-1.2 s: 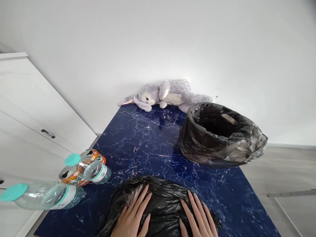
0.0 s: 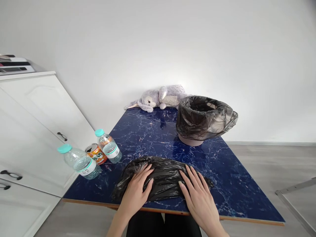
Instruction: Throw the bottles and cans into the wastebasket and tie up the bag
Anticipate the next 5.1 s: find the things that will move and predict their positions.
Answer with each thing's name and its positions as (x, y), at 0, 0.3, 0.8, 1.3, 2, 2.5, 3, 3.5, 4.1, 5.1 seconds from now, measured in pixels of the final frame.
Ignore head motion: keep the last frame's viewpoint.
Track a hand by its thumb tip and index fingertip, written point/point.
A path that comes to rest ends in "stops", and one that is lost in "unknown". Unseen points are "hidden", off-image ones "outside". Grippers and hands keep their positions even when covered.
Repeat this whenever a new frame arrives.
left hand: (152, 181)/(155, 169) (151, 181)/(155, 171) (150, 180)/(154, 174) (151, 180)/(154, 173) (151, 181)/(154, 173) (151, 181)/(154, 175) (151, 182)/(154, 175) (152, 183)/(155, 177) (153, 184)/(156, 176) (153, 184)/(155, 174)

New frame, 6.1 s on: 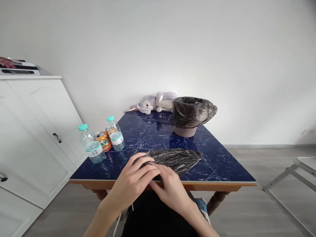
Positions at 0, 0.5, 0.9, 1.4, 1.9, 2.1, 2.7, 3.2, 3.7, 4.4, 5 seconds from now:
loose black plastic bag: (170, 162) (177, 156) (184, 161) (186, 159) (185, 161) (186, 166) (177, 161) (178, 160) (200, 156) stops
left hand: (153, 174)/(161, 173) (172, 188)/(176, 177) (182, 176)/(187, 159) (183, 180)/(187, 163) (181, 178)/(180, 158) (175, 167)/(177, 158) (169, 155)/(168, 142) (162, 159)/(164, 150) (152, 163)/(154, 160) (151, 161)/(153, 159) (150, 160)/(152, 158)
right hand: (153, 180)/(148, 167) (190, 159)/(183, 157) unknown

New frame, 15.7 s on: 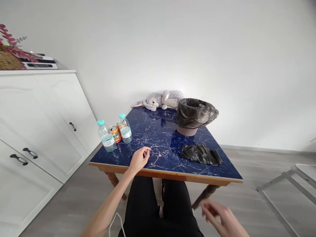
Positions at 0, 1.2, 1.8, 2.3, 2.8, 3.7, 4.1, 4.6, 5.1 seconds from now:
wastebasket with black liner: (194, 117) (191, 124) (182, 129) (181, 130) stops
left hand: (150, 151)/(152, 151) (149, 153)/(149, 152) (149, 152)/(149, 152) (149, 152)/(149, 152) (148, 152)/(148, 152) (148, 153)/(148, 152) (149, 153)/(148, 152) (144, 148)/(146, 146) (127, 121)/(127, 116)
right hand: (202, 210)/(200, 210) (190, 117)/(192, 112) (186, 124)/(184, 119) (185, 126)/(181, 120) (183, 126)/(180, 120) (182, 126)/(179, 119) (187, 135)/(183, 124) (188, 160)/(186, 162) (182, 156)/(184, 158)

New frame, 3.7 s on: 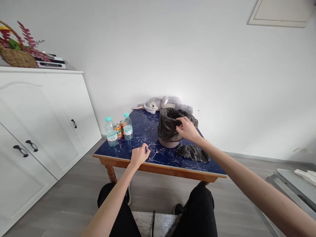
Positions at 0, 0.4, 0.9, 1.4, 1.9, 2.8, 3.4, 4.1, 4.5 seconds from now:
wastebasket with black liner: (174, 128) (175, 128) (175, 128) (175, 128) (175, 128) (175, 128) (175, 128) (173, 133) (172, 139)
clear bottle with teal cap: (128, 127) (128, 127) (128, 127) (128, 127) (133, 127) (180, 98) (174, 112) (187, 123) (187, 123)
left hand: (147, 148)/(147, 148) (148, 149)/(147, 148) (144, 143)/(145, 142) (131, 119)/(131, 115) (134, 122)/(137, 120) (171, 94)/(173, 87) (168, 110)/(171, 107) (172, 126)/(171, 125) (159, 123)/(159, 120)
right hand: (178, 126)/(175, 120) (181, 132)/(179, 123) (181, 156)/(180, 158) (177, 153)/(178, 155) stops

